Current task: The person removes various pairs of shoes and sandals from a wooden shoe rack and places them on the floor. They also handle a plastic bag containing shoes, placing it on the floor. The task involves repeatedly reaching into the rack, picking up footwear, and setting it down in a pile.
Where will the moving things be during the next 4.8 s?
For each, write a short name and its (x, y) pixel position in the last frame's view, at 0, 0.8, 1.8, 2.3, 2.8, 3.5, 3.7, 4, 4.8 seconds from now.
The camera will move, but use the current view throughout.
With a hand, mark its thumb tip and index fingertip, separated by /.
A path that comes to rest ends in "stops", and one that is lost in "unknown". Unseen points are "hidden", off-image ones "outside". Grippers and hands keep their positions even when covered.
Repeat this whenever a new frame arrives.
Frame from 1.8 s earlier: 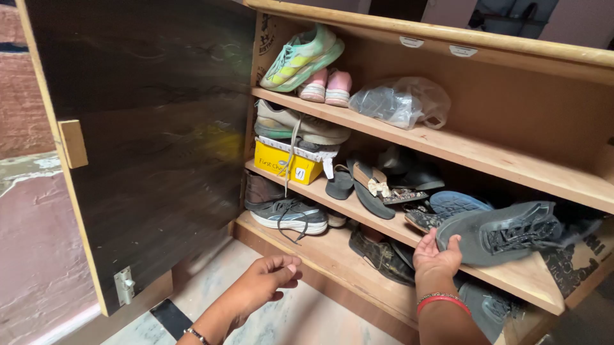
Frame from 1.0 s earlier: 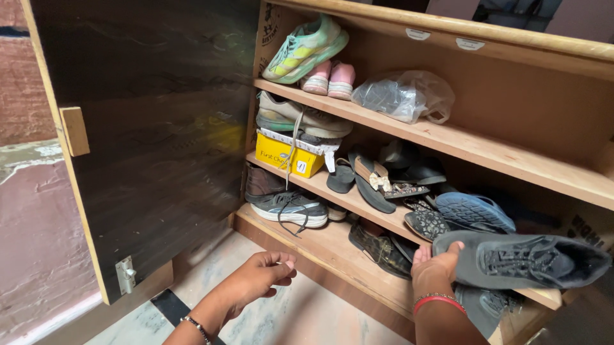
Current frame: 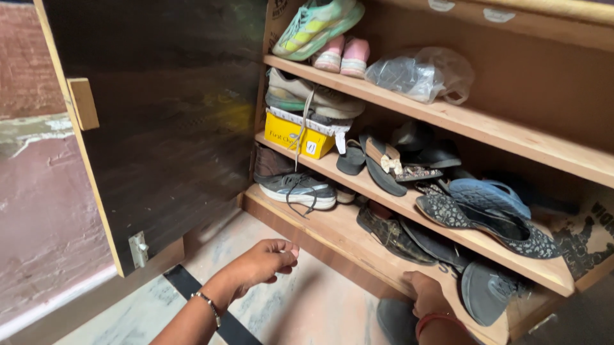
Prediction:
dark grey lace-up sneaker: (403, 324) (418, 333) (332, 302) (261, 281) (225, 309) outside outside outside outside
left hand: (296, 254)/(299, 258) (321, 288)/(324, 288) (301, 274)/(296, 274) (279, 292)/(248, 255) (217, 286)/(213, 278) outside/(58, 342) outside outside outside
right hand: (407, 272)/(409, 279) (415, 328)/(428, 325) (341, 282)/(343, 279) (264, 248)/(266, 245) (215, 267)/(219, 268) (142, 313)/(154, 296) (117, 325)/(130, 306) outside/(66, 334) outside

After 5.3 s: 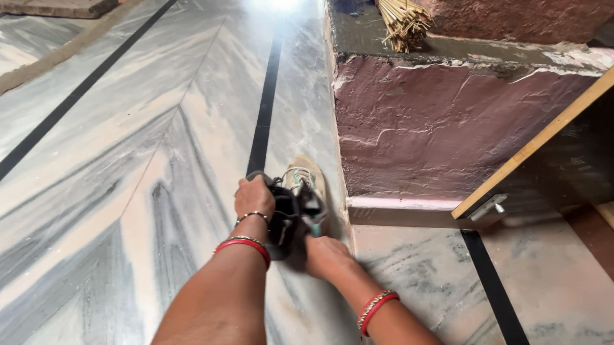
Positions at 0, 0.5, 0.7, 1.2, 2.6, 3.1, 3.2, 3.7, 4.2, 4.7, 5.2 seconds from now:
clear plastic bag of shoes: hidden hidden hidden hidden hidden hidden hidden hidden hidden outside (476, 339)
left hand: (263, 188)/(265, 183) (324, 197)/(319, 190) (365, 210)/(362, 207) (505, 208)/(505, 202) outside outside outside outside outside outside (440, 223)/(426, 227)
right hand: (308, 264)/(312, 242) (346, 264)/(349, 232) (373, 258)/(375, 227) (503, 264)/(509, 243) unknown

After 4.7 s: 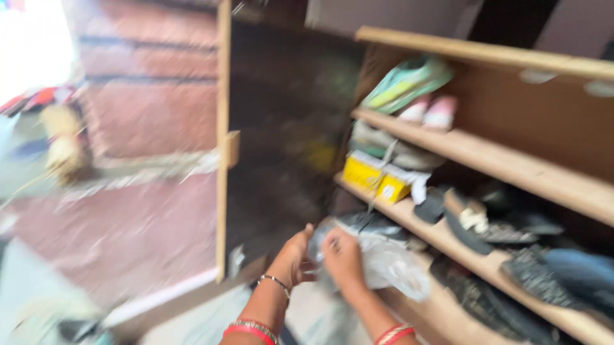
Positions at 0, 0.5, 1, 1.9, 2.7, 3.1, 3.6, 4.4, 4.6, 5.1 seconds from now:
clear plastic bag of shoes: (372, 261) outside outside outside (267, 333) (279, 304) outside outside outside outside
left hand: (311, 224)/(315, 238) (219, 300)/(212, 309) outside (268, 343)/(268, 338) (249, 322)/(253, 292) (256, 243)/(252, 238) outside/(207, 328) (258, 254)/(251, 298) (259, 262)/(273, 304) (263, 304)/(256, 296)
right hand: (326, 243)/(326, 248) (301, 310)/(297, 304) (306, 343)/(310, 336) (330, 275)/(337, 284) (344, 242)/(350, 235) (334, 245)/(334, 238) (317, 316)/(312, 315) (261, 306)/(257, 301) (269, 289)/(265, 284) (276, 292)/(270, 289)

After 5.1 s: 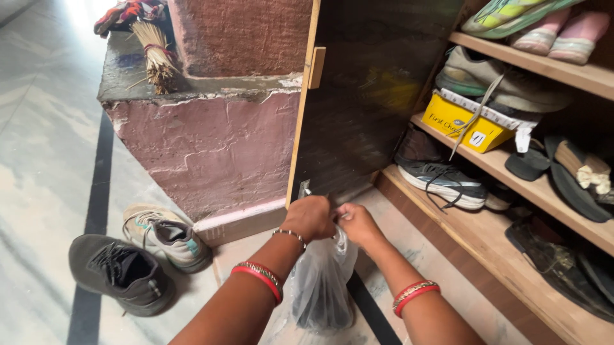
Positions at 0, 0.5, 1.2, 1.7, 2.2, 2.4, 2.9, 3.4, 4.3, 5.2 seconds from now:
clear plastic bag of shoes: (321, 285) (317, 280) (301, 277) (302, 276) (301, 278) (299, 278) (302, 280) (291, 277) (79, 247) outside
left hand: (327, 227)/(320, 219) (318, 222)/(317, 229) (314, 208)/(308, 214) (312, 215)/(302, 216) (286, 233)/(278, 231) (282, 235)/(275, 236) (300, 280)/(306, 234) (286, 243)/(293, 233) (80, 191)/(98, 174) (165, 222)/(158, 228)
right hand: (338, 220)/(332, 216) (334, 230)/(328, 225) (320, 229)/(322, 219) (324, 226)/(326, 225) (333, 253)/(334, 252) (337, 265)/(339, 265) (319, 272)/(325, 246) (309, 254)/(311, 238) (209, 238)/(211, 234) (184, 252)/(188, 252)

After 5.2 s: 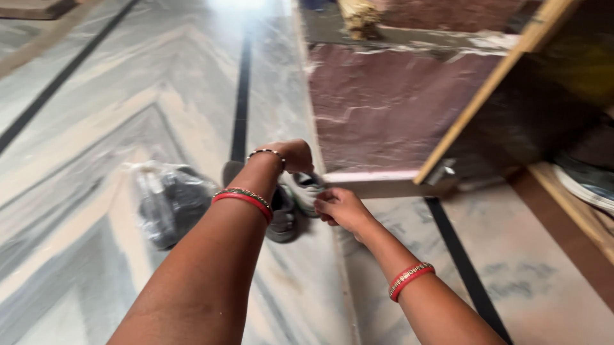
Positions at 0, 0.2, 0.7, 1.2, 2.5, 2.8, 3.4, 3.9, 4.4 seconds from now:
left hand: (303, 169)/(294, 172) (355, 174)/(350, 173) (492, 204)/(493, 188) (556, 232)/(559, 221) (560, 201)/(560, 198) (558, 200)/(558, 197) outside outside outside
right hand: (317, 202)/(318, 202) (342, 201)/(343, 197) (458, 212)/(459, 209) (550, 232)/(549, 228) (608, 245)/(601, 237) (602, 245)/(596, 238) outside outside outside

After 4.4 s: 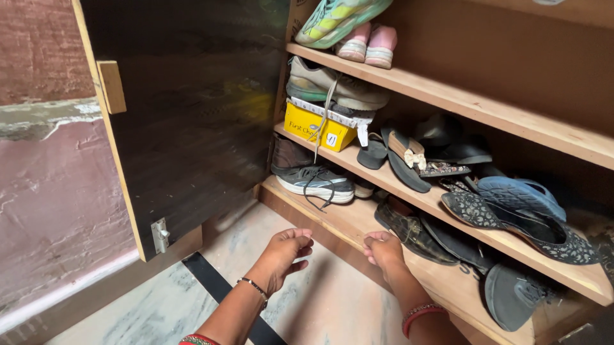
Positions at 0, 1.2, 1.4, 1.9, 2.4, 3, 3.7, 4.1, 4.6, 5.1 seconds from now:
dark grey lace-up sneaker: (516, 295) (516, 295) (502, 273) (497, 269) (495, 271) (472, 278) (310, 277) (265, 286) (253, 289) (250, 309)
left hand: (308, 239)/(311, 236) (363, 258)/(367, 256) (373, 264)/(379, 262) (401, 273)/(407, 270) (389, 262)/(395, 258) (347, 248)/(352, 245) (262, 247)/(264, 247) (256, 257)/(255, 260) (243, 261)/(243, 266) (232, 251)/(230, 262)
right hand: (367, 240)/(365, 239) (446, 276)/(460, 284) (468, 285)/(502, 300) (469, 282)/(518, 309) (465, 283)/(491, 301) (442, 254)/(443, 265) (275, 276)/(308, 303) (254, 303)/(269, 293) (285, 288)/(296, 253) (280, 289)/(281, 280)

